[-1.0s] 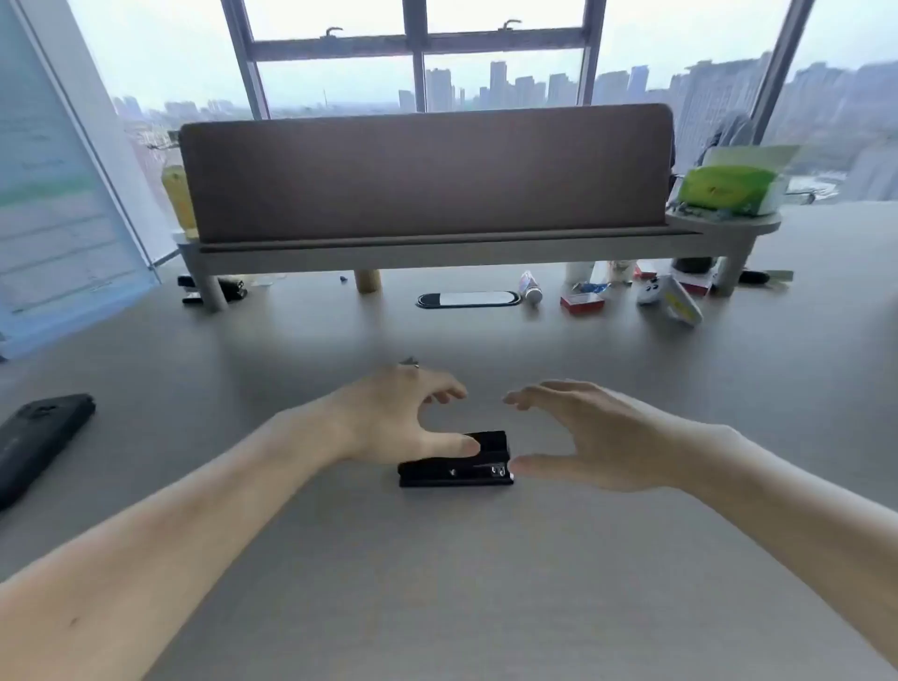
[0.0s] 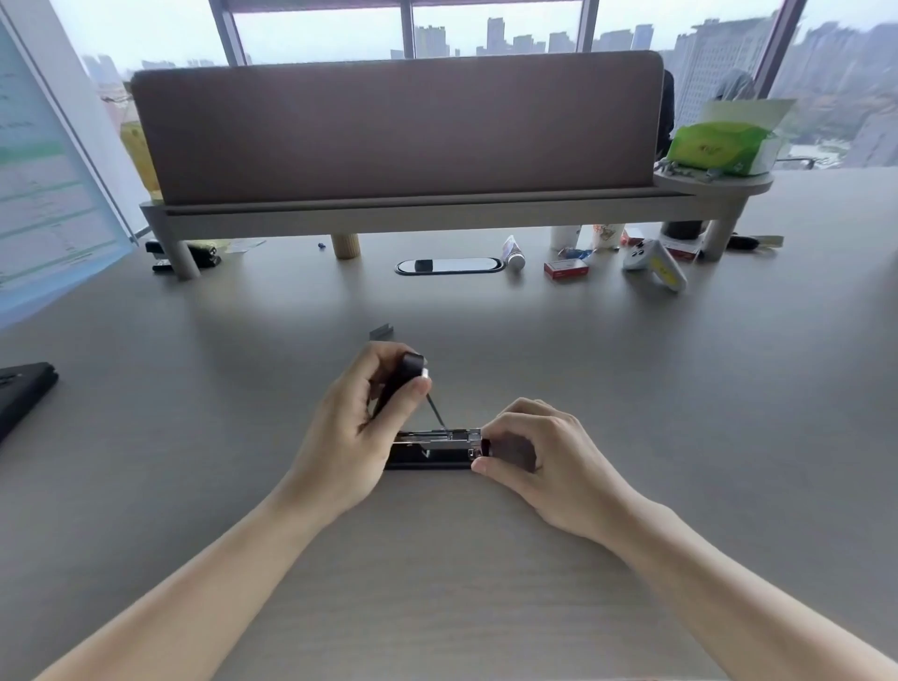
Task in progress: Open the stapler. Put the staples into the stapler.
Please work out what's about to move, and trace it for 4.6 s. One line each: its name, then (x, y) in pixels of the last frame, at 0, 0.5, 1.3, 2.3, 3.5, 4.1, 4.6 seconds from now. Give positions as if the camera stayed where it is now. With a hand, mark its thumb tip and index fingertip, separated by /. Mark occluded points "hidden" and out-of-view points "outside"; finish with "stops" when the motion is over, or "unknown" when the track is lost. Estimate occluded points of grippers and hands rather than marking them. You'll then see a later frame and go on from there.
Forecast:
black stapler: (432, 448) (415, 447) (413, 447) (421, 446) stops
strip of silver staples: (382, 333) (382, 333) (382, 333) (381, 331) (450, 380) (451, 381) (452, 397)
left hand: (427, 379)/(423, 375) (320, 404)/(310, 363) (328, 459)/(333, 440) (384, 335)/(370, 317) (448, 383)/(447, 371) (438, 379)/(438, 381) (438, 401)/(434, 395)
right hand: (475, 462)/(479, 449) (476, 460)/(481, 449) (478, 461)/(485, 453) (479, 391)/(484, 352) (461, 386)/(459, 382) (461, 372)/(461, 382) (464, 401)/(471, 392)

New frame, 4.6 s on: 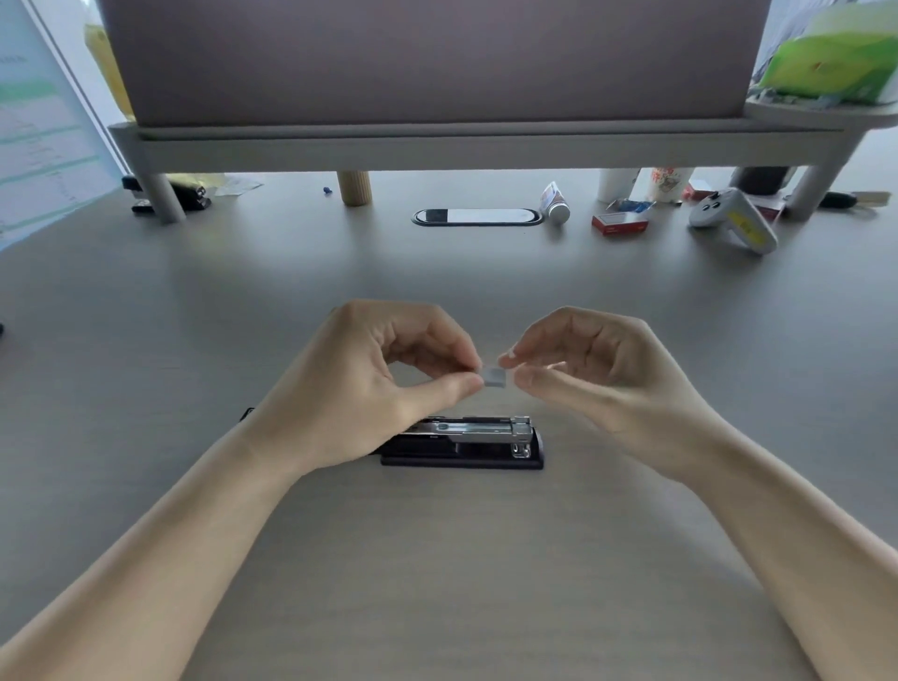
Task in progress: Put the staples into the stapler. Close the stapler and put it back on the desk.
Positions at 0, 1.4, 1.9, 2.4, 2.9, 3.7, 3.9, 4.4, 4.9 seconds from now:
black stapler: (452, 442) (457, 445) (454, 443) (446, 439) (449, 442) (495, 427) (501, 430) (502, 428) (468, 428)
strip of silver staples: (492, 376) (483, 424) hidden hidden hidden hidden hidden hidden hidden
left hand: (473, 382)/(468, 373) (464, 418)/(458, 413) (474, 382)/(452, 393) (368, 460)/(389, 430) (420, 413)/(419, 340) (525, 345)/(453, 417) (528, 342)/(456, 417) (524, 342)/(454, 416) (467, 443)/(442, 394)
right hand: (509, 384)/(519, 371) (514, 450)/(525, 417) (514, 450)/(530, 419) (505, 447)/(510, 427) (511, 450)/(517, 426) (505, 451)/(515, 371) (505, 469)/(514, 375) (504, 467)/(517, 414) (499, 491)/(514, 354)

